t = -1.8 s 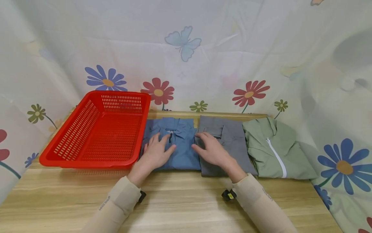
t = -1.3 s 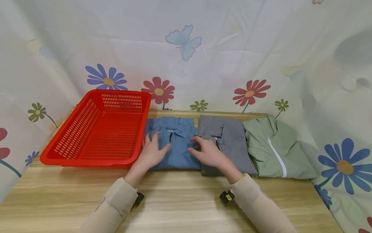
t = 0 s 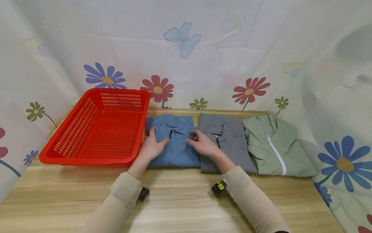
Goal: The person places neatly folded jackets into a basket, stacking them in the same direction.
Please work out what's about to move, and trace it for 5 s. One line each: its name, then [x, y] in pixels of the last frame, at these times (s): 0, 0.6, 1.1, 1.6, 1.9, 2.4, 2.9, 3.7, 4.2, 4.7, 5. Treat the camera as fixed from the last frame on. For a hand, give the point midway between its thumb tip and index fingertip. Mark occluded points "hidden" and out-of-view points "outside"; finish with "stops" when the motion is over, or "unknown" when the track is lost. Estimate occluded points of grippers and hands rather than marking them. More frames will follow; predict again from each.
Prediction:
folded blue jacket: [172, 141] [172, 141] [173, 141] [174, 142] [175, 142] [175, 143] [177, 147] [177, 141] [171, 132] [157, 127] [149, 127]
left hand: [157, 132] [159, 130] [159, 130] [160, 128] [159, 128] [160, 128] [165, 131] [164, 128] [152, 120] [138, 115] [130, 114]
right hand: [185, 135] [182, 134] [181, 134] [184, 133] [184, 132] [185, 132] [184, 138] [186, 131] [184, 122] [174, 118] [166, 118]

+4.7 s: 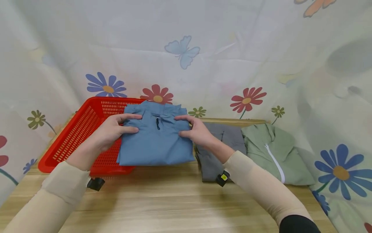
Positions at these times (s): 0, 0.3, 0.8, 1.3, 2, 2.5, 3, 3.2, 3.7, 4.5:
folded blue jacket: [156, 135] [148, 134] [136, 132] [122, 136] [109, 136] [108, 139] [110, 145] [110, 145] [110, 145] [108, 142]
left hand: [138, 122] [131, 122] [117, 120] [105, 124] [93, 122] [92, 122] [91, 123] [94, 124] [118, 134] [132, 155]
right hand: [173, 126] [166, 125] [155, 122] [143, 124] [131, 126] [132, 125] [136, 127] [139, 127] [146, 133] [167, 132]

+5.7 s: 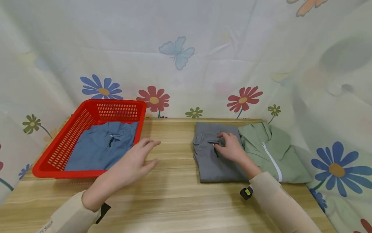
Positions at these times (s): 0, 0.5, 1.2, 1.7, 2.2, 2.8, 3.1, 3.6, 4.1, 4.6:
folded gray jacket: [220, 152] [220, 152] [213, 152] [201, 152] [191, 154] [190, 153] [191, 153] [192, 153] [193, 154] [193, 156]
left hand: [157, 150] [174, 165] [178, 162] [173, 155] [166, 147] [165, 143] [166, 142] [168, 141] [170, 141] [171, 144]
right hand: [212, 140] [220, 144] [213, 144] [202, 144] [195, 146] [204, 144] [205, 142] [204, 143] stops

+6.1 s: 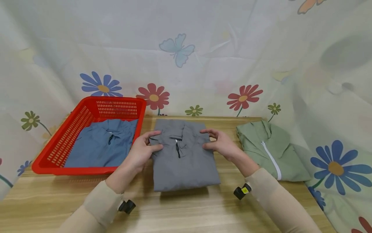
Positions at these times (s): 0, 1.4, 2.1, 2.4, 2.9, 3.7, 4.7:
folded gray jacket: [183, 153] [152, 142] [130, 140] [120, 138] [107, 135] [100, 136] [102, 142]
left hand: [159, 137] [128, 122] [110, 119] [103, 117] [90, 116] [83, 119] [74, 114]
right hand: [197, 138] [172, 124] [152, 122] [144, 121] [133, 120] [126, 122] [136, 121]

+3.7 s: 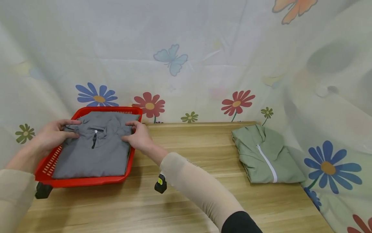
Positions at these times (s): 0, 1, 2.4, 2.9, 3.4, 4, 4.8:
left hand: [79, 129] [70, 124] [109, 136] [129, 144] [147, 155] [160, 168] [166, 170]
right hand: [122, 130] [133, 128] [170, 153] [187, 154] [202, 147] [233, 136] [260, 147]

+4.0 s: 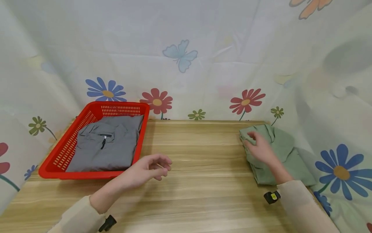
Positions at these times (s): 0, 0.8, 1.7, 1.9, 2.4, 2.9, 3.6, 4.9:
folded green jacket with white zipper: [274, 157] [269, 155] [252, 155] [244, 155] [229, 156] [216, 157] [200, 157] [203, 157]
left hand: [167, 165] [173, 167] [176, 168] [176, 168] [177, 166] [177, 165] [171, 156] [175, 147]
right hand: [241, 136] [269, 147] [250, 148] [243, 148] [229, 149] [219, 151] [212, 149] [218, 147]

